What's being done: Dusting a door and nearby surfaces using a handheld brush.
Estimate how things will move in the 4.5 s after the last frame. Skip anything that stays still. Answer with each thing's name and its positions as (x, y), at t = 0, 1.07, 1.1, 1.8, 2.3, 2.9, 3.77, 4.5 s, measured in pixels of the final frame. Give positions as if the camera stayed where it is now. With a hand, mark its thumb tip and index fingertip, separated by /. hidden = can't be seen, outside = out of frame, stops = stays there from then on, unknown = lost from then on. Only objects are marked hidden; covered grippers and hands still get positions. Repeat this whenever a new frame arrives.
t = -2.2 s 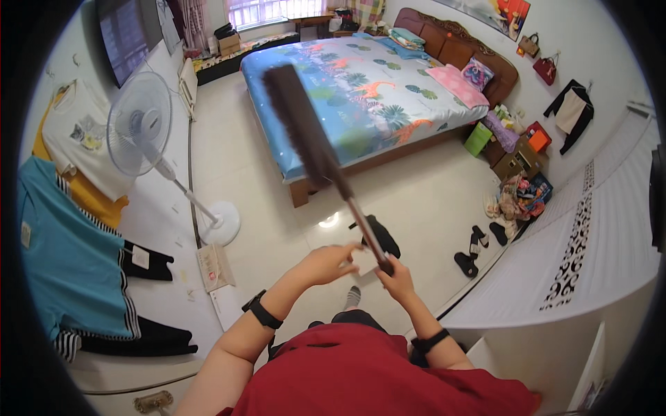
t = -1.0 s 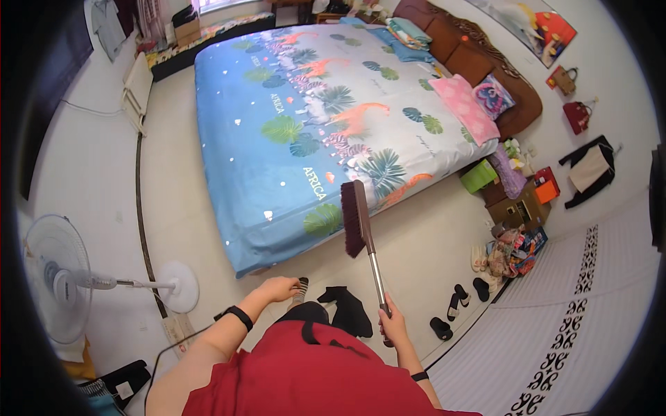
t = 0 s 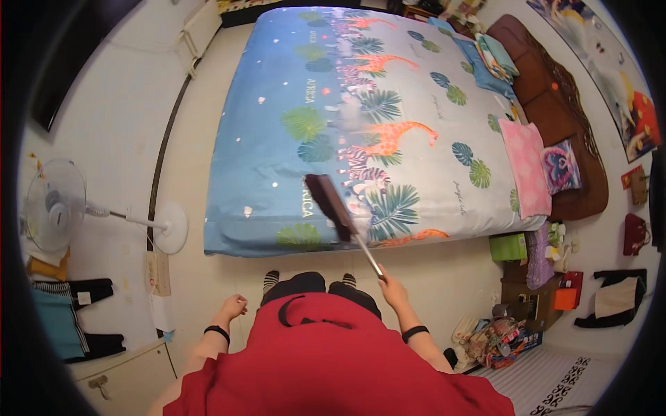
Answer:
long-handled brown dusting brush: (350, 228) (284, 227) (287, 227) (454, 208) (340, 236) (359, 231) (384, 214) (399, 211)
left hand: (244, 299)/(245, 301) (303, 241)/(317, 243) (304, 241)/(318, 243) (456, 231)/(460, 242) (350, 243)/(365, 250) (373, 245)/(382, 252) (400, 241)/(404, 250) (410, 238)/(411, 246)
right hand: (379, 281)/(380, 264) (332, 266)/(324, 244) (334, 267)/(327, 245) (470, 263)/(471, 248) (390, 271)/(377, 249) (413, 271)/(404, 255) (417, 269)/(414, 248) (425, 264)/(424, 248)

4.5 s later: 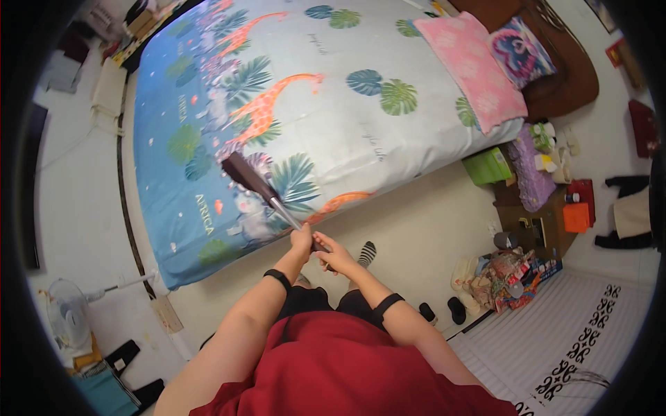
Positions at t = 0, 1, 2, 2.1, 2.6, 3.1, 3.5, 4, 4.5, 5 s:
long-handled brown dusting brush: (272, 200) (490, 280) outside outside outside outside outside outside hidden hidden
left hand: (306, 222)/(310, 230) (475, 292)/(469, 292) outside outside outside outside outside outside unknown
right hand: (317, 256)/(317, 233) (441, 340)/(450, 328) outside outside outside outside outside outside outside outside

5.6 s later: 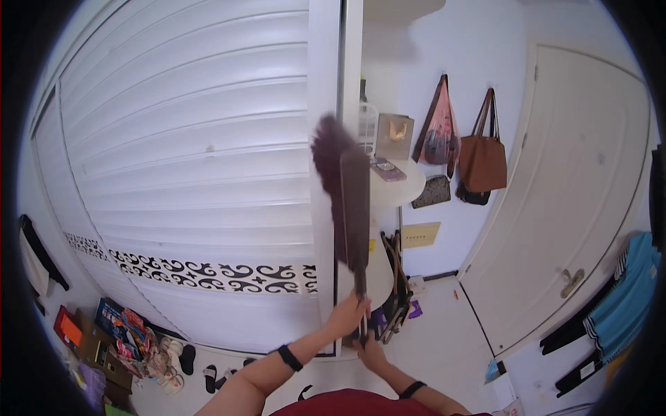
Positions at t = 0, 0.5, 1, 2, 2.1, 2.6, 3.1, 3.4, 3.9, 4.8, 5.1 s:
long-handled brown dusting brush: (356, 255) (344, 269) (355, 192) (346, 279) (350, 269) (342, 274) (347, 225) (346, 300) (347, 257) (347, 300) (349, 257)
left hand: (364, 299)/(363, 301) (355, 310)/(357, 316) (360, 241)/(360, 243) (356, 316)/(355, 318) (359, 311)/(357, 314) (354, 313)/(353, 313) (357, 276)/(357, 276) (360, 336)/(360, 338) (357, 300)/(356, 301) (359, 337)/(358, 340) (358, 303)/(359, 305)
right hand: (355, 342)/(365, 337) (349, 347)/(359, 340) (344, 295)/(354, 290) (347, 351)/(356, 345) (348, 347)/(356, 342) (345, 345)/(354, 341) (345, 319)/(354, 314) (354, 367)/(362, 362) (347, 335)/(356, 331) (353, 370)/(361, 364) (352, 337)/(360, 334)

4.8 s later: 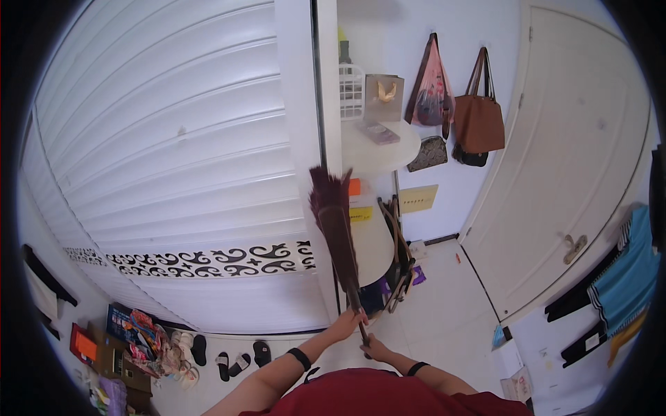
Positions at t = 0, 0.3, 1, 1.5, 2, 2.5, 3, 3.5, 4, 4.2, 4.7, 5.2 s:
long-handled brown dusting brush: (348, 274) (345, 229) (341, 210) (347, 278) (340, 232) (340, 222) (372, 290) (485, 293) (526, 268) (533, 240) (579, 186) (596, 197)
left hand: (362, 313)/(362, 316) (359, 278)/(360, 280) (356, 258)/(357, 260) (361, 312)/(361, 313) (357, 279)/(356, 281) (361, 271)/(362, 277) (409, 323)/(410, 322) (500, 336)/(503, 334) (531, 291)/(529, 294) (539, 260)/(538, 264) (574, 209)/(575, 213) (569, 220)/(564, 224)
right hand: (359, 346)/(367, 340) (356, 313)/(364, 309) (353, 299)/(361, 294) (358, 342)/(365, 336) (353, 316)/(361, 311) (360, 313)/(368, 307) (420, 356)/(426, 352) (477, 373)/(484, 367) (505, 344)/(508, 342) (517, 306)/(518, 309) (557, 233)/(557, 240) (555, 219)/(557, 220)

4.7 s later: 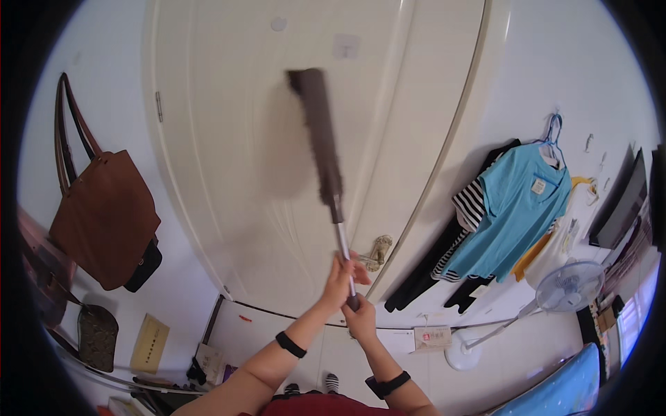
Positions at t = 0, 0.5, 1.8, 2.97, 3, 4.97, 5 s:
long-handled brown dusting brush: (332, 192) (379, 186) (378, 187) (426, 201) (426, 204) (306, 172) (288, 169)
left hand: (348, 259)/(354, 255) (350, 274)/(342, 283) (340, 265)/(333, 261) (384, 277)/(375, 275) (383, 278)/(375, 275) (295, 258)/(289, 263) (284, 256)/(280, 262)
right hand: (341, 302)/(349, 307) (320, 282)/(325, 276) (315, 268)/(318, 264) (357, 285)/(362, 280) (357, 285)/(361, 280) (276, 270)/(279, 270) (268, 271)/(270, 270)

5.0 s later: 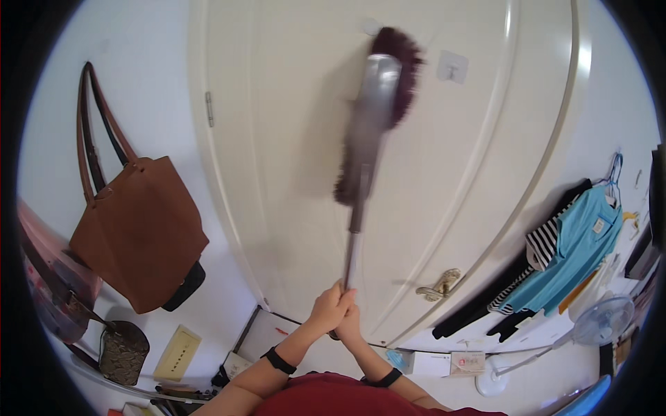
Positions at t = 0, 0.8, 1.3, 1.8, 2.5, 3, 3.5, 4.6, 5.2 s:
long-handled brown dusting brush: (360, 194) (500, 231) (463, 222) (277, 193) (514, 233) (324, 177) (333, 174) (314, 159) (396, 173)
left hand: (352, 291)/(346, 296) (451, 305)/(440, 301) (408, 304)/(396, 302) (326, 269)/(334, 280) (467, 311)/(454, 309) (345, 278)/(346, 286) (366, 264)/(368, 276) (333, 261)/(334, 273) (411, 274)/(408, 282)
right hand: (330, 304)/(332, 302) (423, 309)/(419, 308) (373, 304)/(372, 302) (327, 294)/(335, 286) (435, 313)/(435, 311) (329, 300)/(334, 293) (355, 295)/(363, 293) (320, 287)/(322, 280) (392, 297)/(396, 287)

